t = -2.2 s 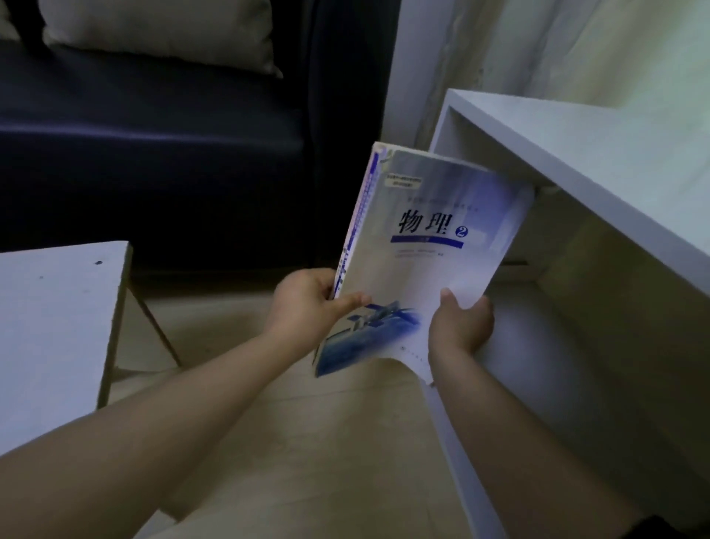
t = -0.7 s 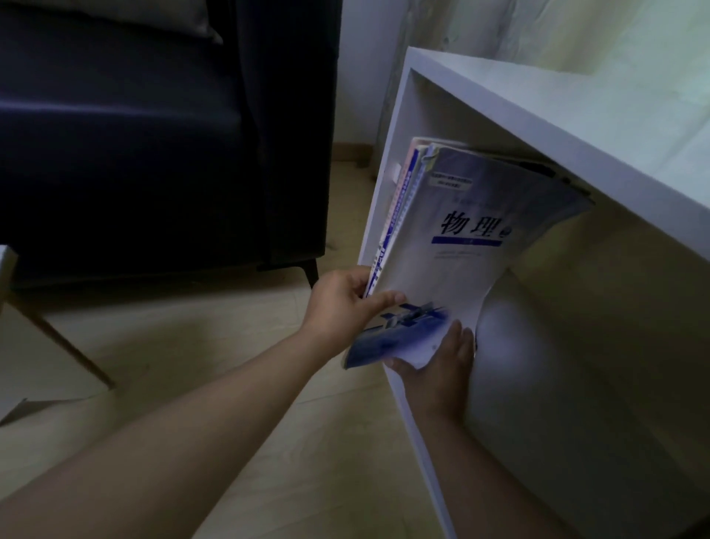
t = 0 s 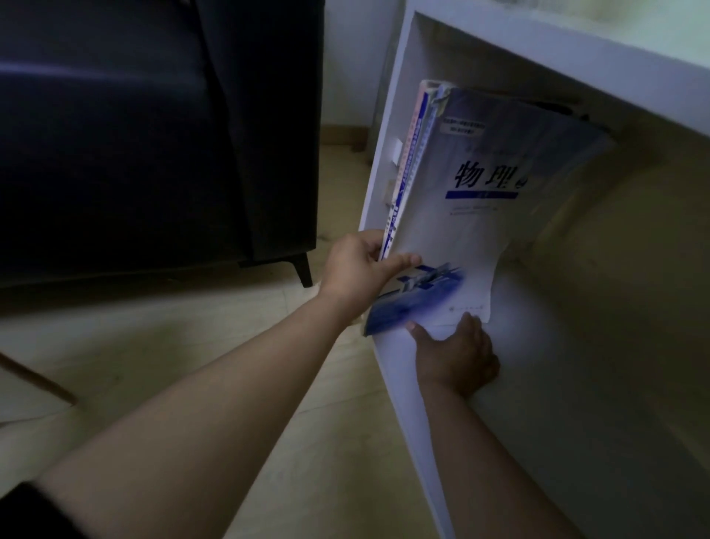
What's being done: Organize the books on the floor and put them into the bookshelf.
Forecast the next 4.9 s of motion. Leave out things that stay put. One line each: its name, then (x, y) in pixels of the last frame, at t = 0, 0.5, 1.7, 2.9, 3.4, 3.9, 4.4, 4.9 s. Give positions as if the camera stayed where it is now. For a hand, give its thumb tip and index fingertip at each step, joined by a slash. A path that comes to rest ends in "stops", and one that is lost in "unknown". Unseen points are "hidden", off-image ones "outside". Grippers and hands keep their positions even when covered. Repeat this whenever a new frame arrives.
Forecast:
stack of white and blue physics textbooks: (466, 209) (465, 194) (470, 191) (466, 194) (484, 212) (471, 191) stops
left hand: (416, 257)/(403, 249) (416, 238)/(402, 235) (378, 268)/(384, 277) (346, 297)/(330, 283) (312, 344)/(297, 326) (331, 303)/(314, 287) (327, 314)/(313, 301) (330, 309)/(316, 295)
right hand: (410, 321)/(470, 312) (421, 294)/(467, 286) (424, 293)/(461, 278) (408, 333)/(425, 318) (419, 296)/(482, 284) (388, 226)/(448, 190) (390, 252)/(442, 216) (394, 238)/(452, 203)

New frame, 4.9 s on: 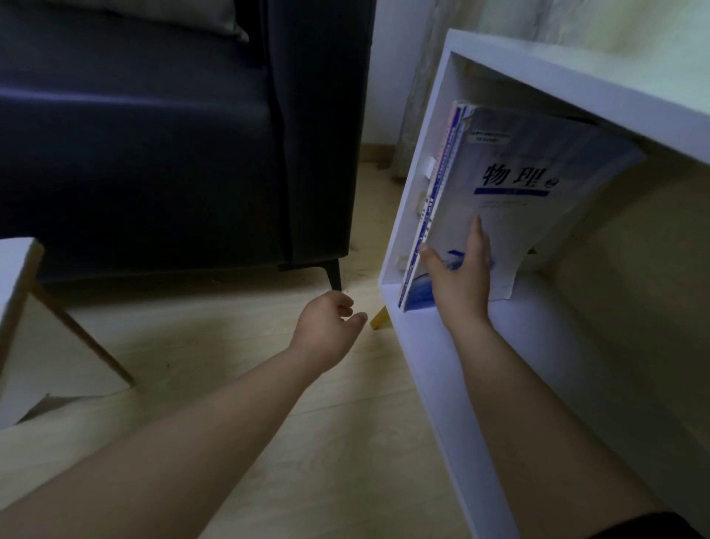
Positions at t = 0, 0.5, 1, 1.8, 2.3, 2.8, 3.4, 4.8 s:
stack of white and blue physics textbooks: (497, 206) (498, 197) (502, 200) (492, 205) (496, 204) (499, 202) (495, 205) (436, 303)
left hand: (363, 307)/(349, 295) (413, 297)/(404, 279) (408, 297)/(407, 300) (405, 297)/(405, 298) (406, 297)/(407, 294) (407, 296)/(407, 294) (404, 300)/(393, 288) outside/(186, 522)
right hand: (425, 244)/(478, 213) (427, 242)/(480, 203) (441, 244)/(492, 208) (502, 152)/(578, 144) (498, 193)/(541, 181) (478, 255)/(514, 256) (466, 269)/(501, 272) (233, 517)/(240, 493)

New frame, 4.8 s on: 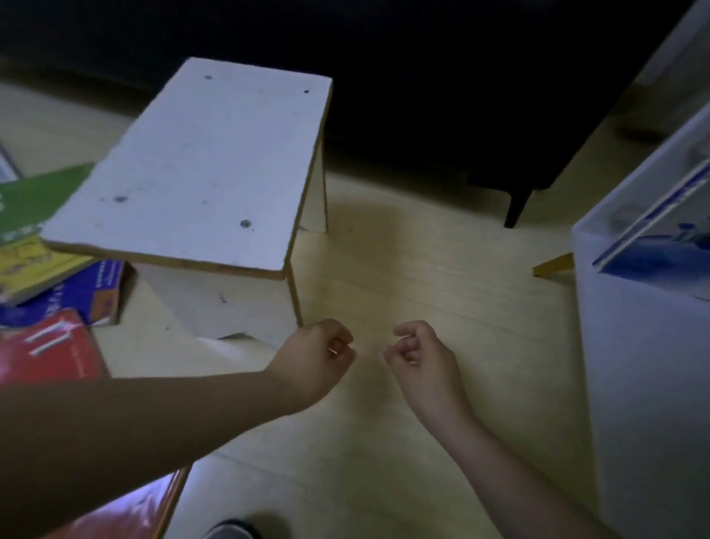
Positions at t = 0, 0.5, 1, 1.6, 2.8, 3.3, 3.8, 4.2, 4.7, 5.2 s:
rust-red and yellow English textbook 6: (128, 506) (128, 506) (128, 506) (128, 506) outside outside outside (125, 457) (140, 447) (92, 464)
red and yellow English textbook 11: (44, 356) (44, 356) (44, 356) (44, 356) outside outside outside outside outside outside
left hand: (352, 341)/(352, 333) (217, 407)/(222, 394) (167, 448)/(177, 432) outside outside outside outside outside outside outside
right hand: (384, 346)/(393, 333) (293, 423)/(296, 406) (242, 449)/(243, 423) outside/(42, 495) outside outside/(95, 459) (130, 502)/(122, 484) (141, 412)/(137, 406) (144, 398)/(143, 396) (86, 408)/(92, 400)

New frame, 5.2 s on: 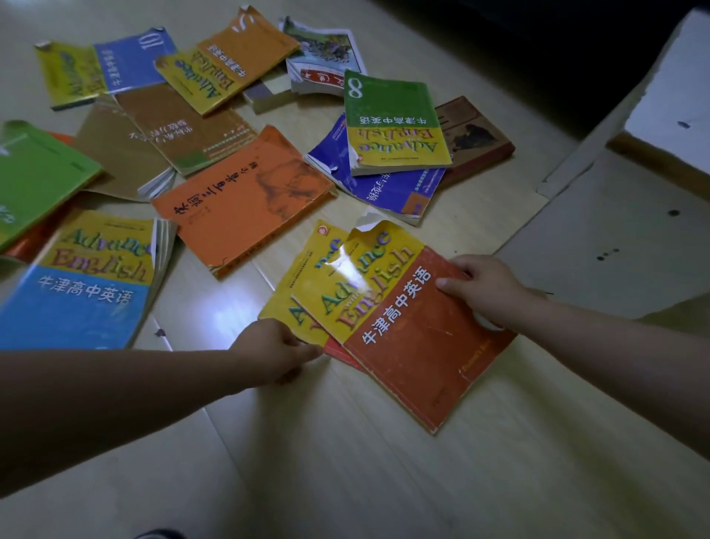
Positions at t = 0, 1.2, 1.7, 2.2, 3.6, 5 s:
rust-red and yellow English textbook 6: (408, 320) (377, 344) (375, 346) stops
red and yellow English textbook 11: (311, 317) (301, 381) (301, 384) (301, 384) (301, 384) hidden
light blue and yellow English textbook 9: (87, 289) (87, 289) (87, 289) (41, 284) (146, 359) (371, 341)
left hand: (322, 346)/(300, 369) (321, 321)/(312, 322) (224, 294)/(214, 277) (170, 279)/(144, 252) (215, 274)/(205, 292) (318, 310)/(321, 317)
right hand: (436, 278)/(433, 274) (415, 339)/(451, 353) (330, 350)/(334, 315) (328, 340)/(336, 312) (316, 326)/(329, 317) (433, 320)/(433, 329)

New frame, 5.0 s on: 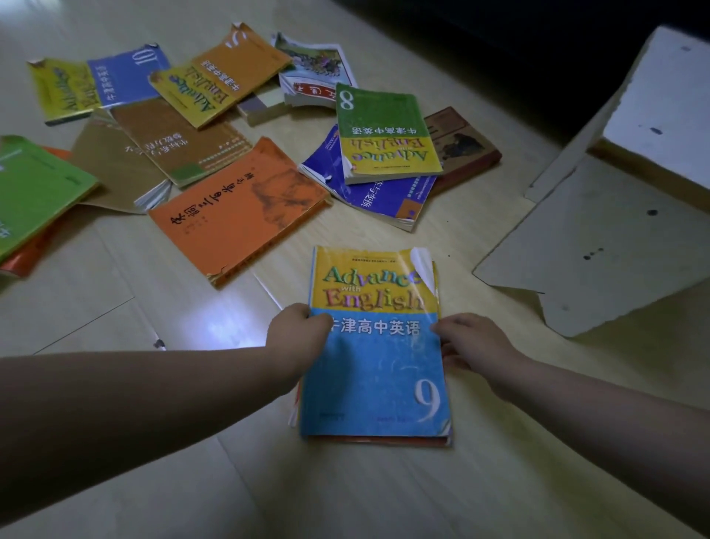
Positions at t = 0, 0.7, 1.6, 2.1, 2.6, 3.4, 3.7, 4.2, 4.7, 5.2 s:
light blue and yellow English textbook 9: (374, 345) (375, 348) (396, 317) (419, 258) (419, 257) (417, 270) (450, 275) outside outside outside
left hand: (319, 318)/(321, 326) (330, 324)/(331, 319) (361, 314)/(362, 290) (370, 249)/(365, 210) (380, 240)/(359, 201) (371, 256)/(367, 236) (387, 252)/(390, 233) (617, 139)/(635, 106) outside outside
right hand: (431, 324)/(431, 334) (419, 363)/(418, 369) (435, 302)/(432, 295) (476, 260)/(478, 246) (462, 270)/(467, 247) (479, 262)/(473, 271) (522, 246)/(511, 263) outside outside outside

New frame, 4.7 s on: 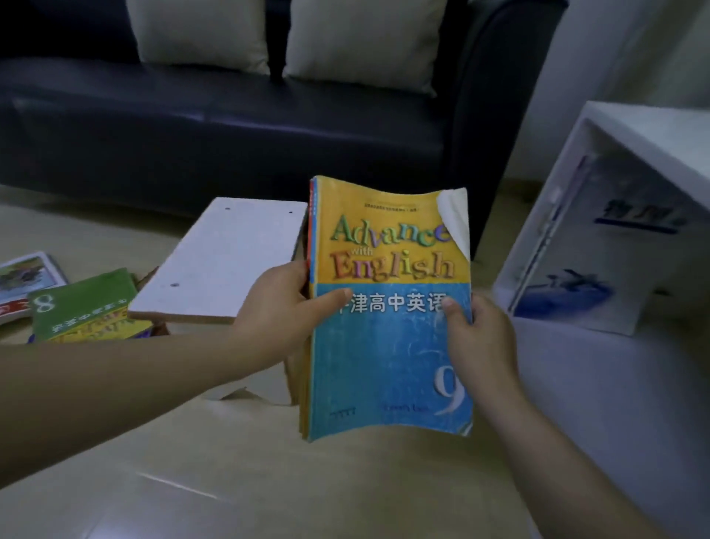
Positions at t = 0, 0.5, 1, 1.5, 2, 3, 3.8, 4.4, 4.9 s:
light blue and yellow English textbook 9: (388, 309) (469, 313) (539, 310) (602, 312) (609, 329) (618, 304) (621, 278) (621, 272) (623, 272)
left hand: (348, 288)/(343, 284) (447, 283)/(433, 276) (511, 284)/(504, 275) (558, 308)/(556, 286) (554, 317)/(568, 295) (570, 297)/(581, 275) (573, 283)/(565, 281) (558, 291)/(535, 294) (546, 296)/(532, 293)
right hand: (449, 294)/(445, 318) (516, 326)/(517, 328) (584, 323)/(599, 329) (656, 330)/(684, 345) (558, 385)/(650, 414) (542, 358)/(618, 371) (557, 337)/(620, 342) stops

